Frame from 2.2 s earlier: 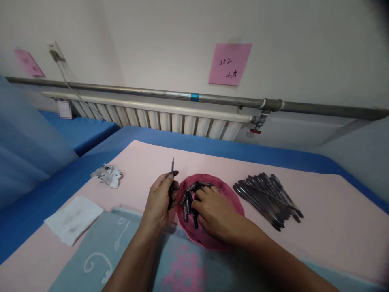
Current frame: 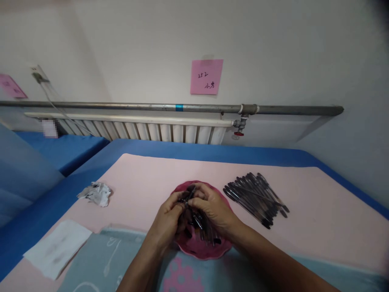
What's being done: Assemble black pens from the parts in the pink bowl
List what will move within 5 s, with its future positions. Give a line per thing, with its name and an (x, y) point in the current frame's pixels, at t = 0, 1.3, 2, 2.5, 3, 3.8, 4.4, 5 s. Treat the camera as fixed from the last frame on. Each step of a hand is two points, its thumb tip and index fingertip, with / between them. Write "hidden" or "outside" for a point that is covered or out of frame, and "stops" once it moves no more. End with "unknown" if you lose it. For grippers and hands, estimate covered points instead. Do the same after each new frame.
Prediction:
black pen with clear barrel: (181, 208) (166, 197) (175, 200) (184, 204) (184, 209) (185, 209) (183, 206) (183, 203)
black pen grip: (187, 197) (169, 186) (179, 188) (189, 194) (189, 198) (190, 200) (188, 196) (188, 194)
left hand: (187, 202)/(190, 193) (171, 186)/(174, 192) (180, 190)/(176, 202) (190, 196)/(187, 208) (189, 198)/(186, 211) (192, 200)/(187, 211) (190, 196)/(188, 207) (188, 195)/(187, 207)
right hand: (190, 201)/(188, 188) (193, 213)/(193, 213) (193, 195)/(187, 194) (196, 186)/(195, 184) (197, 191)/(197, 191) (198, 195)/(197, 194) (193, 189)/(190, 187) (192, 191)/(191, 188)

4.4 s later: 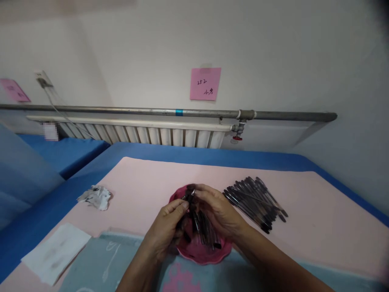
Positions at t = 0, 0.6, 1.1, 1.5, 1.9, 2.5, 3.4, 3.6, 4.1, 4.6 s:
black pen with clear barrel: (183, 209) (183, 207) (184, 208) (183, 207) (179, 203) (165, 197) (166, 198) (163, 195) (167, 198) (183, 203)
black pen grip: (188, 200) (188, 198) (188, 199) (188, 199) (182, 193) (168, 188) (169, 188) (166, 187) (171, 189) (187, 198)
silver pen tip: (192, 193) (191, 192) (192, 193) (191, 194) (184, 187) (170, 181) (171, 182) (169, 181) (173, 183) (191, 193)
left hand: (190, 200)/(187, 211) (188, 199)/(186, 211) (189, 199)/(187, 211) (189, 200)/(190, 212) (181, 197)/(183, 204) (169, 193)/(171, 197) (171, 195)/(173, 197) (169, 194)/(170, 196) (173, 195)/(174, 199) (188, 204)/(188, 208)
right hand: (192, 193)/(189, 190) (192, 195)/(190, 192) (192, 196)/(190, 192) (192, 194)/(192, 192) (195, 190)/(192, 189) (198, 198)/(193, 198) (205, 197)/(198, 199) (203, 203)/(198, 207) (199, 215)/(192, 213) (203, 184)/(204, 179)

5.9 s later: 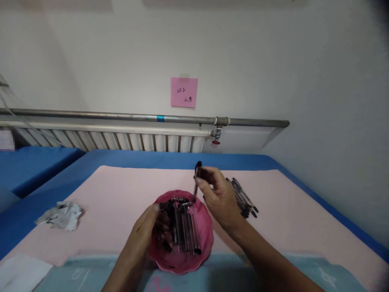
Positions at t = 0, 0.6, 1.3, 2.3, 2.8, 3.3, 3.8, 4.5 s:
black pen with clear barrel: (196, 182) (216, 191) (237, 199) stops
thin pen refill: hidden hidden hidden hidden (166, 203) (158, 204) (138, 198) (134, 199)
clear pen barrel: hidden hidden hidden hidden hidden hidden (170, 215) (160, 213)
left hand: (159, 204)/(168, 213) (163, 207)/(168, 217) (164, 210)/(168, 209) (166, 212)/(170, 214) (174, 220)/(173, 224) (167, 215)/(165, 219) (152, 203)/(149, 205) (147, 199)/(144, 202)
right hand: (197, 179)/(196, 173) (226, 187)/(223, 187) (181, 223)/(180, 221) (176, 213)/(178, 217) (170, 206)/(174, 210) unknown

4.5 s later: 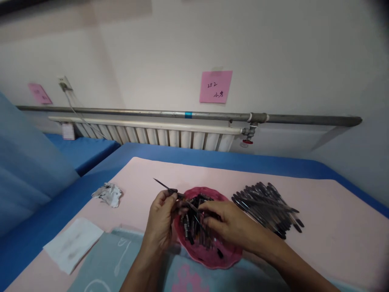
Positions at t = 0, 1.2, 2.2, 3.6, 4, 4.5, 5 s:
thin pen refill: (169, 190) (183, 191) (173, 190) (172, 192) stops
clear pen barrel: (192, 207) (187, 204) (179, 201) stops
left hand: (181, 191)/(177, 193) (192, 202)/(189, 198) (182, 196)/(177, 195) (188, 197)/(180, 197) stops
right hand: (207, 217)/(196, 217) (208, 207)/(202, 207) (197, 222)/(197, 224) (198, 210)/(195, 209) (197, 209)/(195, 205) (196, 213)/(194, 212) (198, 212)/(195, 215)

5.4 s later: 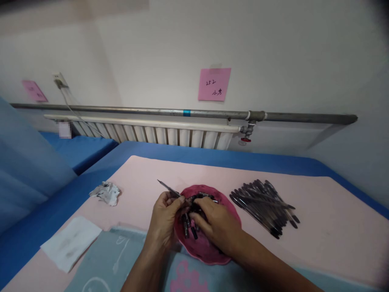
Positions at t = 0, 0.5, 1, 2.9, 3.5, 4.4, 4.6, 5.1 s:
clear pen barrel: (181, 198) (182, 199) (180, 198) (198, 203) (192, 208) (185, 201) (182, 198) (178, 198)
black pen grip: hidden hidden hidden (209, 187) (198, 199) (192, 193) (185, 188) (181, 186)
left hand: (188, 195)/(180, 195) (188, 196)/(181, 197) (185, 197)/(180, 194) (202, 206)/(203, 207) (202, 207)/(202, 203) (190, 195)/(192, 201) (185, 192)/(186, 201) (181, 191)/(182, 197)
right hand: (194, 211)/(193, 212) (195, 211)/(193, 214) (196, 208)/(193, 210) (209, 190)/(209, 184) (205, 198)/(203, 187) (209, 189)/(207, 181) (210, 190)/(208, 186) (200, 209)/(195, 211)

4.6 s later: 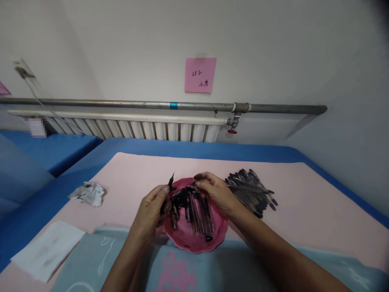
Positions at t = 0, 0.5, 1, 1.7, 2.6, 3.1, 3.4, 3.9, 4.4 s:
clear pen barrel: (168, 192) (164, 192) (168, 194) (164, 192) (168, 195) (173, 198) (174, 199) stops
black pen grip: (171, 182) (167, 180) (171, 183) (167, 180) (171, 184) (177, 188) (180, 191) (183, 193) (183, 194)
left hand: (171, 186)/(172, 194) (167, 185)/(169, 191) (172, 187)/(170, 197) (168, 186)/(167, 194) (172, 187)/(170, 198) (178, 190)/(176, 202) (180, 193)/(178, 205) (182, 198)/(182, 208) (184, 197)/(180, 209)
right hand: (197, 182)/(195, 178) (188, 202)/(183, 203) (185, 206)/(185, 205) (195, 191)/(189, 193) (183, 199)/(179, 200) (192, 187)/(189, 183) (192, 185)/(190, 182) (194, 186)/(190, 184) (193, 190)/(190, 179)

